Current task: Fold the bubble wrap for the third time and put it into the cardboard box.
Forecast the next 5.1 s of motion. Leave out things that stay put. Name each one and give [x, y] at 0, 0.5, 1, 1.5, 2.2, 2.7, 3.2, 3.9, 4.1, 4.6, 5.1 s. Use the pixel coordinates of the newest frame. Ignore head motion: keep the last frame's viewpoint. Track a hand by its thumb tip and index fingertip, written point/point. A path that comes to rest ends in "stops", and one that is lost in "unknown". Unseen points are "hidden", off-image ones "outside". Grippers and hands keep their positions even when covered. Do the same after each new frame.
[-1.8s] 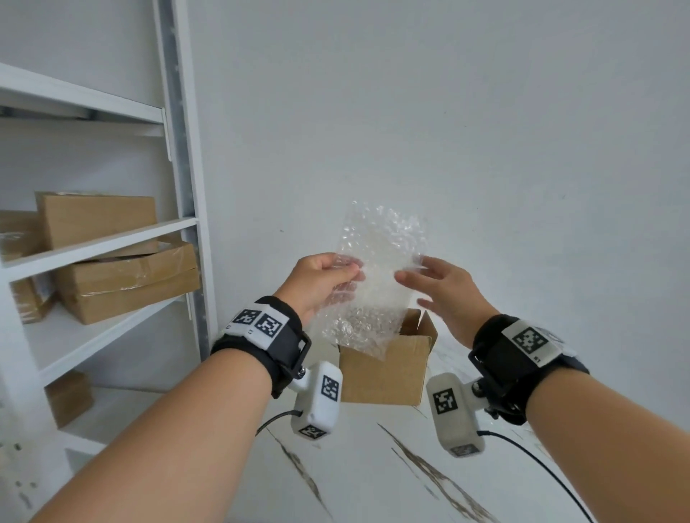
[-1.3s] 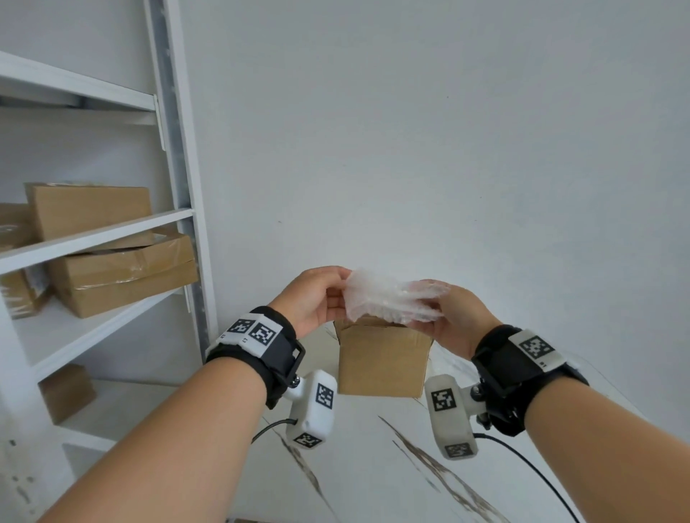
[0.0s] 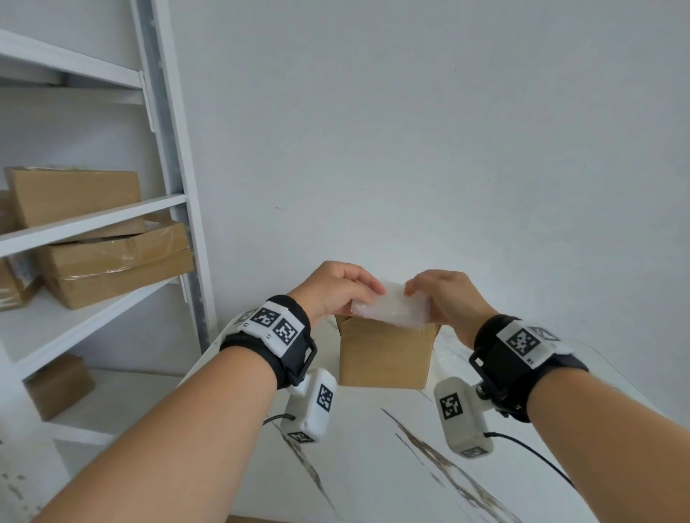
clear bubble wrap sheet: [391, 305] [399, 291] [404, 282] [378, 321] [373, 337] hidden hidden hidden hidden hidden hidden
left hand: [373, 299]/[379, 295] [386, 286]/[372, 267] [356, 313]/[370, 298] [354, 315]/[355, 288] [350, 329]/[367, 320] [351, 331]/[368, 324] [349, 327]/[368, 320] [351, 329]/[367, 320] [350, 326]/[366, 317] [351, 326]/[363, 316] [345, 314]/[352, 293]
right hand: [411, 287]/[407, 295] [397, 278]/[399, 280] [416, 281]/[411, 276] [408, 341]/[405, 330] [405, 355]/[395, 357] [375, 340]/[377, 347] [396, 344]/[376, 348] [374, 350]/[380, 356] [409, 335]/[398, 345] [409, 338]/[398, 353] [424, 305]/[412, 316]

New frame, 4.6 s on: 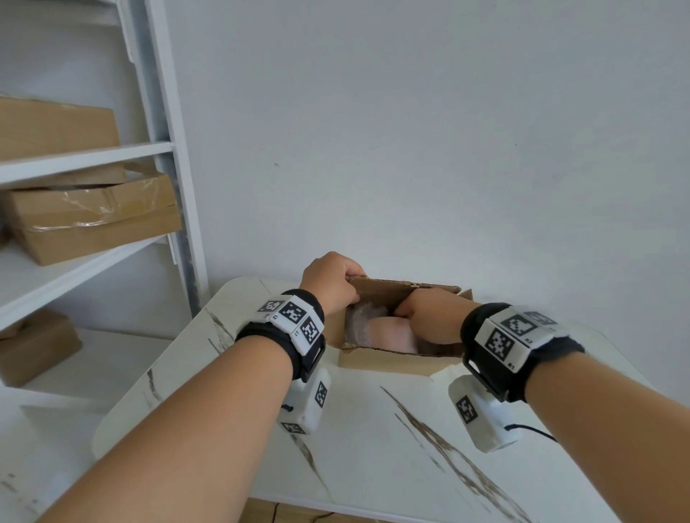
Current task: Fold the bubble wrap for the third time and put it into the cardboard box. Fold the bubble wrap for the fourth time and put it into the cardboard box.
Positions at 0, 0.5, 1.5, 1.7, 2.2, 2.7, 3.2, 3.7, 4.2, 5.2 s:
clear bubble wrap sheet: [489, 315] [489, 315] [507, 350] [516, 342] [557, 229] [492, 148] [451, 254] [466, 230] [470, 111] [458, 226]
left hand: [354, 298]/[367, 288] [347, 285]/[356, 263] [344, 289]/[355, 271] [344, 292]/[349, 257] [369, 236]/[366, 213] [385, 188]/[361, 179] [370, 242]/[373, 208] [381, 242]/[370, 213] [395, 166]/[395, 166] [386, 247]/[390, 218]
right hand: [417, 315]/[404, 329] [437, 279]/[421, 291] [467, 363]/[471, 352] [483, 349]/[482, 357] [518, 229]/[526, 222] [508, 189]/[519, 151] [477, 256]/[467, 217] [466, 221]/[477, 214] [447, 181]/[440, 180] [441, 234]/[439, 219]

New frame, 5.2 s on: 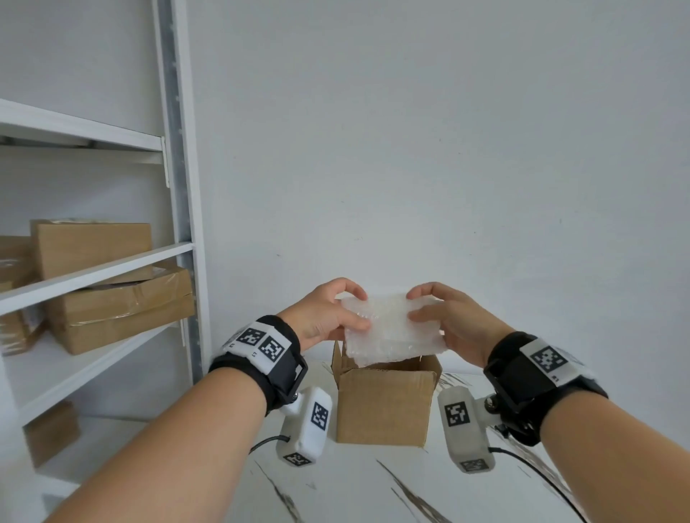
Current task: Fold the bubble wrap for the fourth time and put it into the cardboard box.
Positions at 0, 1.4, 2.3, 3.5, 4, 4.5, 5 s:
clear bubble wrap sheet: [392, 329] [390, 305] [404, 319] [377, 379] [375, 387] [372, 384] [371, 390]
left hand: [369, 328]/[370, 304] [366, 315]/[376, 299] [371, 388]/[365, 349] [365, 409]/[357, 341] [367, 408]/[358, 341] [368, 403]/[360, 340] [367, 410]/[359, 341]
right hand: [412, 316]/[409, 303] [415, 317]/[404, 312] [411, 322]/[423, 319] [386, 379]/[368, 373] [382, 402]/[379, 382] [374, 399]/[374, 380] [381, 400]/[379, 390]

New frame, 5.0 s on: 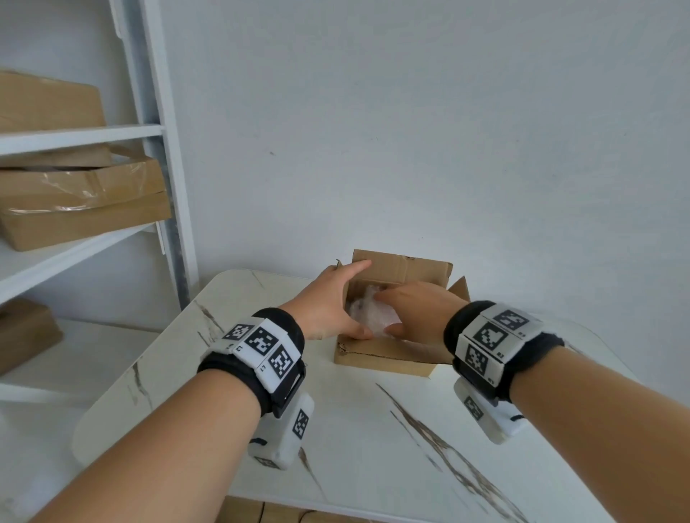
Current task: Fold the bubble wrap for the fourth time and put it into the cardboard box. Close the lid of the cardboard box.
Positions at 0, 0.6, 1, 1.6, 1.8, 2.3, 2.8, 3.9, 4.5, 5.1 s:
clear bubble wrap sheet: [376, 314] [389, 322] [379, 325] [374, 319] [370, 321] [383, 326] [383, 322] [396, 302] [412, 274] [412, 274]
small brown cardboard box: [397, 320] [396, 323] [396, 325] [395, 323] [396, 320] [402, 319] [403, 314] [406, 308] stops
left hand: [372, 334]/[367, 259] [374, 335]/[368, 260] [369, 336]/[368, 261] [380, 344]/[370, 259] [377, 341]/[372, 259] [362, 323]/[374, 250] [352, 306]/[381, 244] [348, 290]/[369, 227] [376, 265]/[368, 256] [386, 276]/[379, 287]
right hand: [387, 325]/[385, 314] [399, 336]/[383, 301] [395, 345]/[395, 318] [374, 341]/[394, 326] [370, 339]/[384, 311] [391, 348]/[383, 307] [389, 342]/[389, 318] [403, 314]/[405, 293] [420, 282]/[447, 297] [465, 262]/[450, 257]

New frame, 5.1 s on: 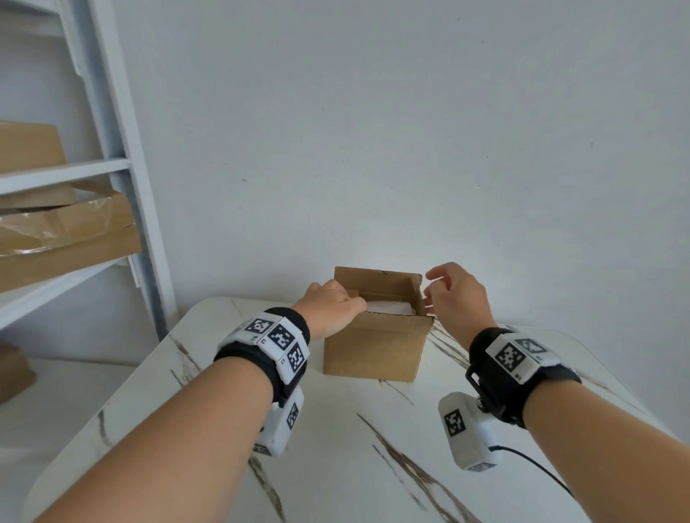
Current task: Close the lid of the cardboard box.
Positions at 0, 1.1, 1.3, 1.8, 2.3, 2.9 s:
small brown cardboard box: [376, 333] [374, 333] [373, 333] [373, 333] [374, 330] [382, 312]
left hand: [362, 301]/[357, 311] [349, 296]/[345, 296] [349, 301]/[346, 302] [349, 306]/[348, 273] [354, 302]/[356, 286] [361, 288]/[359, 276]
right hand: [441, 282]/[426, 278] [409, 305]/[406, 301] [408, 309]/[407, 302] [406, 314]/[408, 265] [400, 313]/[400, 293] [404, 296]/[404, 281]

